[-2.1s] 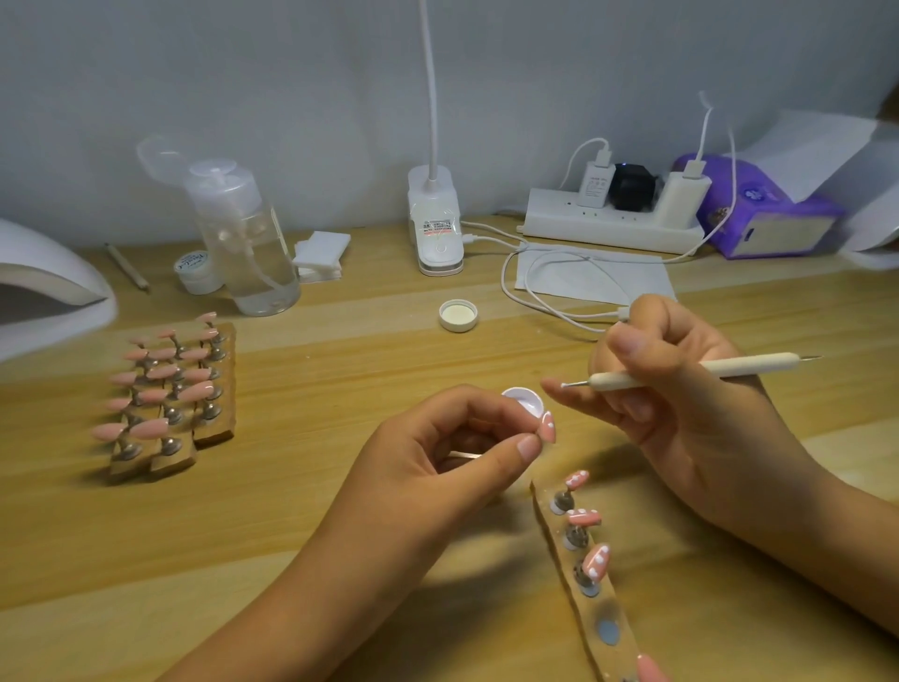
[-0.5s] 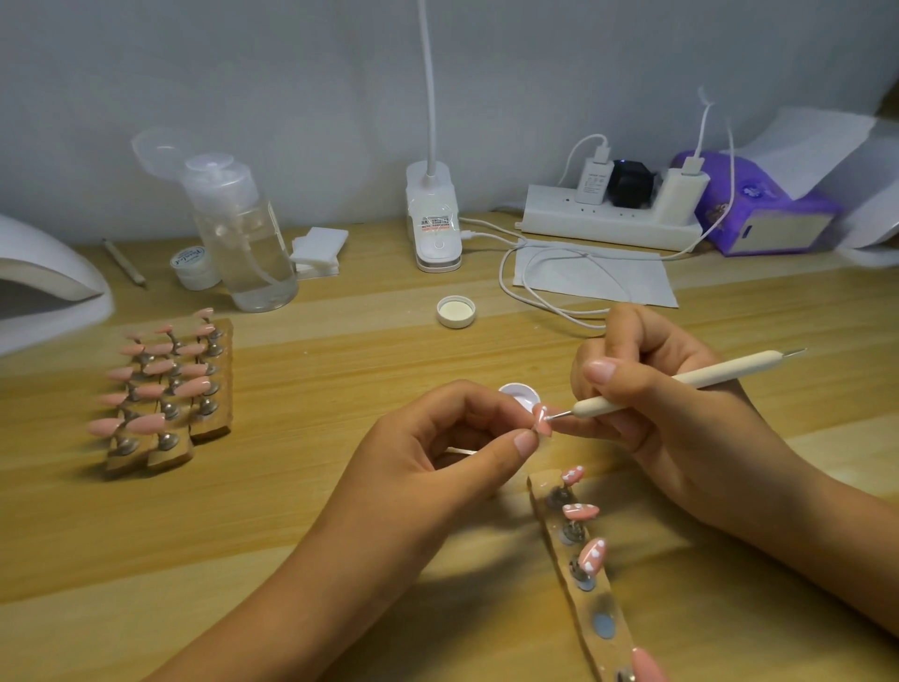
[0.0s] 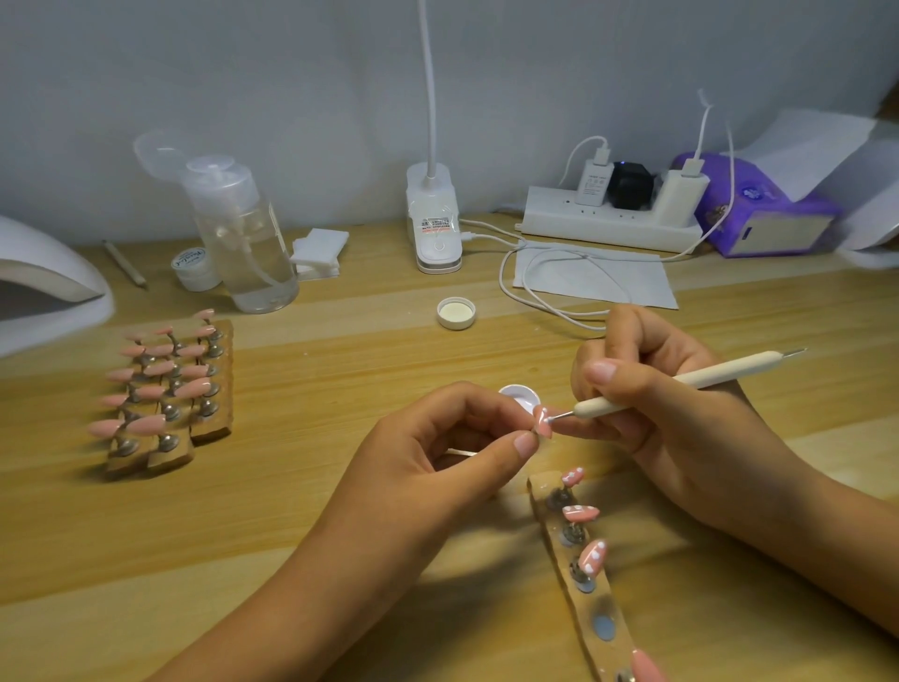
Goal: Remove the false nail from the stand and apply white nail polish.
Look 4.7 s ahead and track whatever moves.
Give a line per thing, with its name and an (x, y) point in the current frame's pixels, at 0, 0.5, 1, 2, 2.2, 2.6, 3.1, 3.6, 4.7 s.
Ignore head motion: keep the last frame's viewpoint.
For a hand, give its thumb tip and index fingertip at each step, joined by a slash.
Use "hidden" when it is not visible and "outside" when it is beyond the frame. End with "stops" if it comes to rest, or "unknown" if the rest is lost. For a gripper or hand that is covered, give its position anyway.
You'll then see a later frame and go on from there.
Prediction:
cream double-ended dotting tool: (678, 382) (684, 364) (610, 338) (704, 367) (694, 366) (699, 366) (689, 374) (684, 378) (689, 371)
pink white-dotted false nail on metal peg: (542, 420) (547, 426) (492, 373) (513, 393) (524, 405) (527, 406) (532, 411) (534, 411) (527, 405)
left hand: (537, 450)/(544, 436) (539, 453)/(547, 444) (491, 406)/(502, 384) (524, 423)/(528, 406) (538, 440)/(535, 420) stops
right hand: (590, 374)/(630, 388) (651, 309)/(612, 368) (538, 375)/(525, 372) (617, 350)/(639, 353) (598, 361)/(636, 359) (606, 350)/(643, 360) (598, 357)/(630, 369) (599, 371)/(635, 378) (582, 349)/(627, 367)

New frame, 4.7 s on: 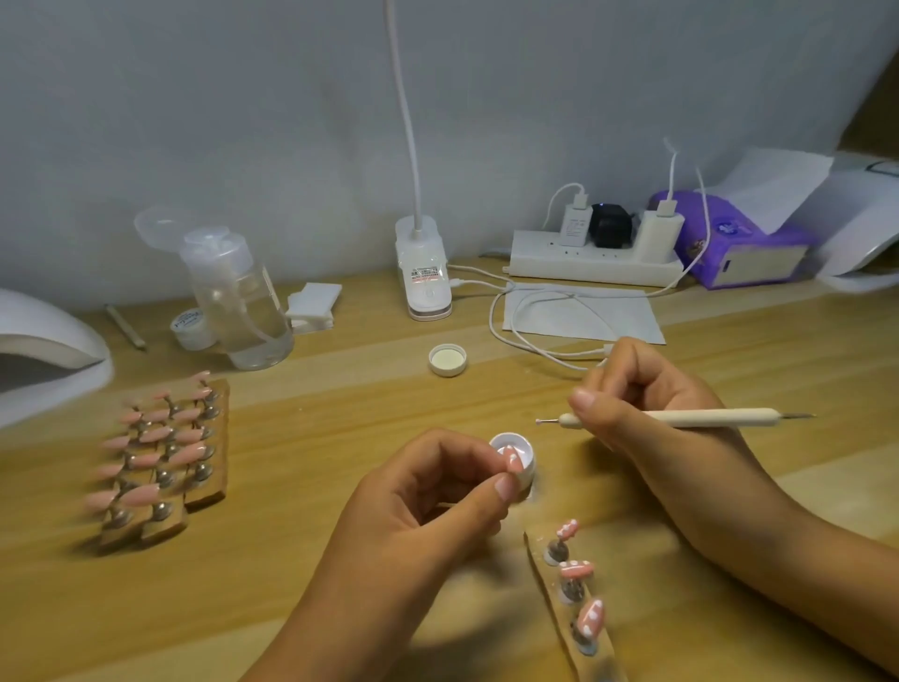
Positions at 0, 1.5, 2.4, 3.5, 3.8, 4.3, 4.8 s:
cream double-ended dotting tool: (670, 419) (674, 414) (658, 438) stops
left hand: (527, 500)/(525, 481) (523, 502)/(523, 487) (531, 509)/(527, 500) stops
right hand: (566, 400)/(611, 416) (570, 401)/(621, 415) (565, 432)/(604, 443) stops

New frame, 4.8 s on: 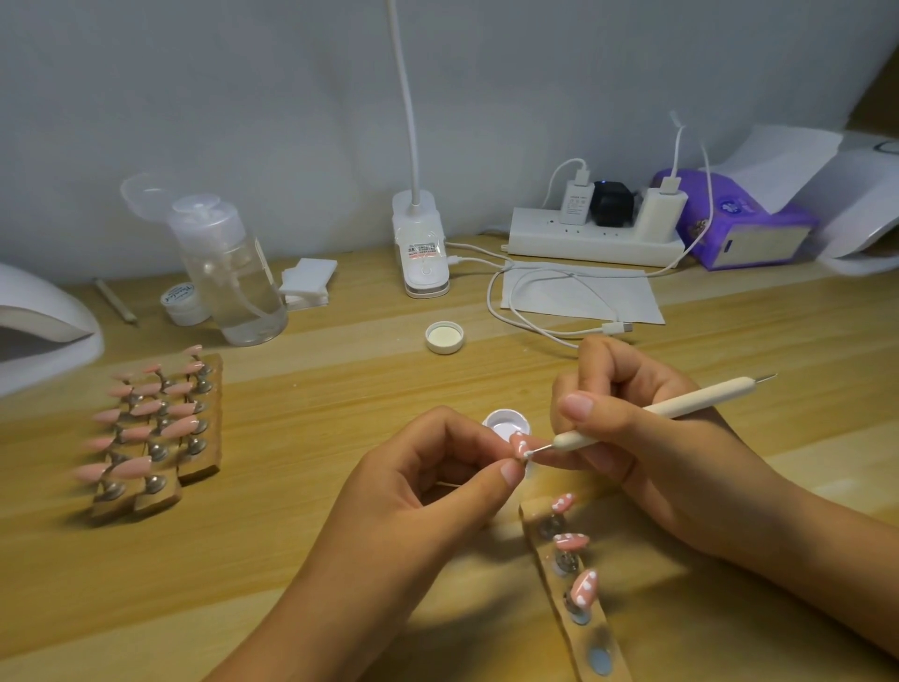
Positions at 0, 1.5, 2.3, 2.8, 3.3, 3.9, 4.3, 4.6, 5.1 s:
cream double-ended dotting tool: (655, 413) (626, 347) (676, 403) (670, 410) stops
pink white-dotted false nail on metal peg: (520, 446) (500, 426) (523, 442) stops
left hand: (527, 481)/(523, 473) (518, 458)/(513, 440) (525, 475)/(524, 455) stops
right hand: (566, 406)/(604, 418) (567, 368)/(546, 370) (576, 403)/(607, 404) (569, 409)/(603, 410) stops

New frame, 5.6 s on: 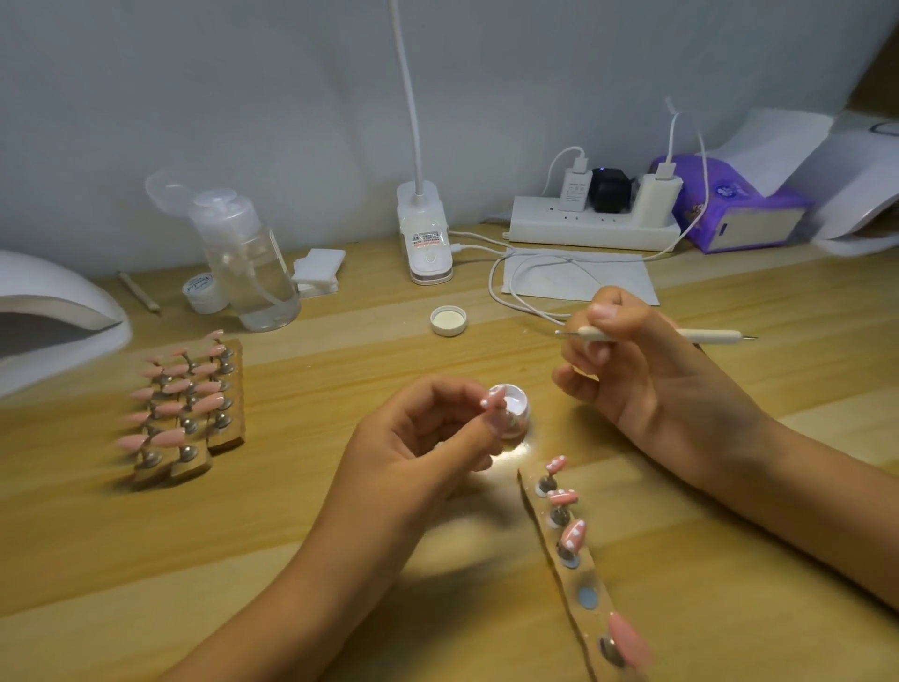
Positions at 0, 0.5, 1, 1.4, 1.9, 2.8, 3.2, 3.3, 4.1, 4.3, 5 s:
cream double-ended dotting tool: (657, 335) (675, 324) (675, 328) (662, 328) hidden hidden (553, 334) (566, 327) (652, 362) (647, 366) (645, 374)
pink white-dotted false nail on metal peg: (494, 399) (600, 582) (616, 589) (616, 580) stops
large pink false nail on metal peg: (628, 640) (628, 640) (628, 640) (628, 640) hidden hidden (460, 376) (465, 375) (513, 415) (524, 425) (523, 430)
left hand: (534, 422)/(511, 407) (589, 549)/(562, 562) (605, 569)/(575, 584) (604, 628)/(589, 623) unknown
right hand: (586, 312)/(612, 332) (599, 289)/(627, 312) (597, 295)/(619, 315) (585, 305)/(596, 310) unknown

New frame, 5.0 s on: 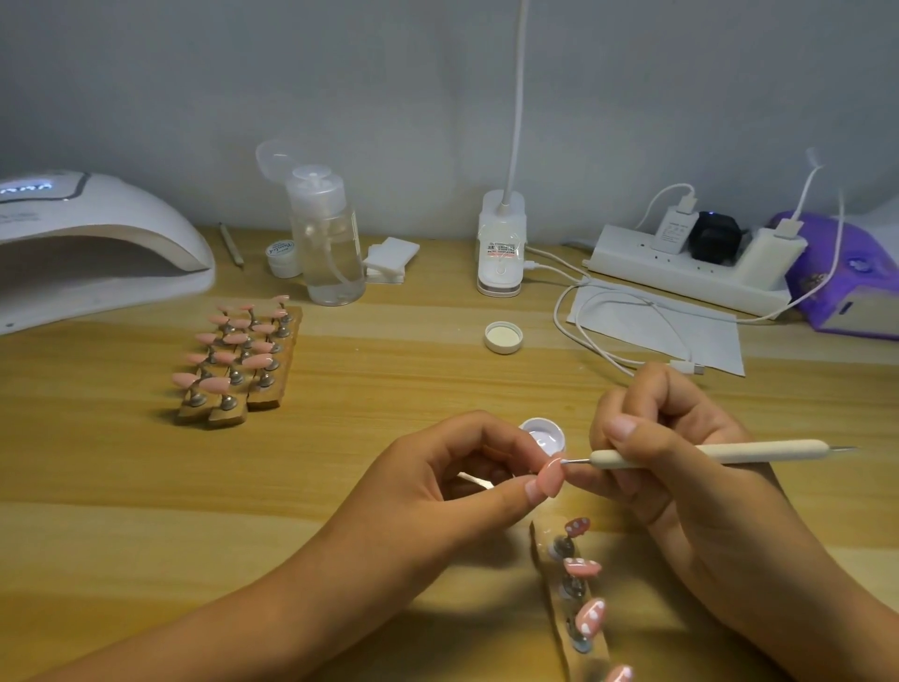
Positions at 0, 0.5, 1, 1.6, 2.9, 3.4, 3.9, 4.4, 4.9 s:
cream double-ended dotting tool: (709, 454) (710, 455) (711, 455) (728, 445) (643, 392) (761, 451) (727, 458) (720, 462) (719, 462)
large pink false nail on metal peg: (551, 477) (550, 475) (549, 475) (550, 473) (507, 419) (547, 470) (558, 479) stops
left hand: (559, 492)/(559, 481) (560, 490)/(560, 479) (562, 491)/(557, 480) (560, 486)/(555, 481) (511, 450)/(521, 430) (557, 485)/(553, 479) (560, 503)/(558, 487) stops
right hand: (606, 433)/(645, 453) (605, 431)/(647, 451) (605, 431)/(649, 454) (630, 395)/(646, 431) (576, 414)/(554, 414) (626, 416)/(670, 417) (614, 429)/(655, 455) (601, 440)/(645, 462) (603, 444)/(641, 461)

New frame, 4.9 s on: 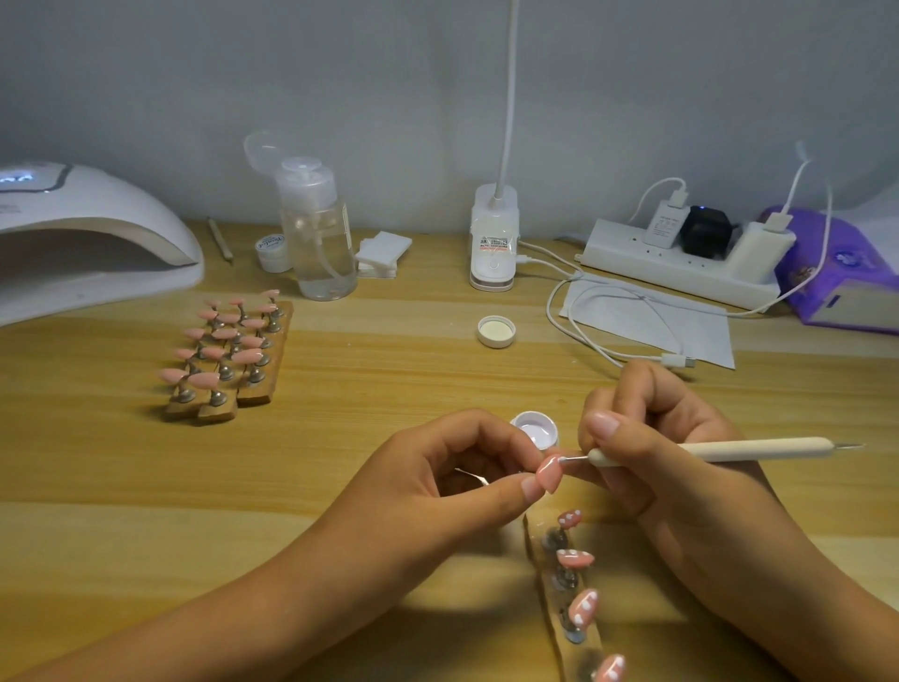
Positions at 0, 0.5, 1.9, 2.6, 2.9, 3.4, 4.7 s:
cream double-ended dotting tool: (709, 451) (710, 451) (612, 390) (740, 440) (714, 446) (705, 452) (639, 375)
large pink false nail on metal peg: (549, 474) (549, 473) (497, 405) (538, 449) (545, 455) (546, 459) (509, 410)
left hand: (554, 494)/(553, 481) (554, 491)/(552, 480) (503, 431)/(513, 409) (542, 478)/(543, 460) (542, 485)/(548, 469) (547, 490)/(551, 476) (510, 439)/(520, 423)
right hand: (595, 435)/(633, 452) (606, 438)/(636, 454) (548, 422)/(537, 418) (615, 417)/(667, 421) (601, 427)/(657, 446) (575, 435)/(642, 455) (566, 412)/(550, 405)

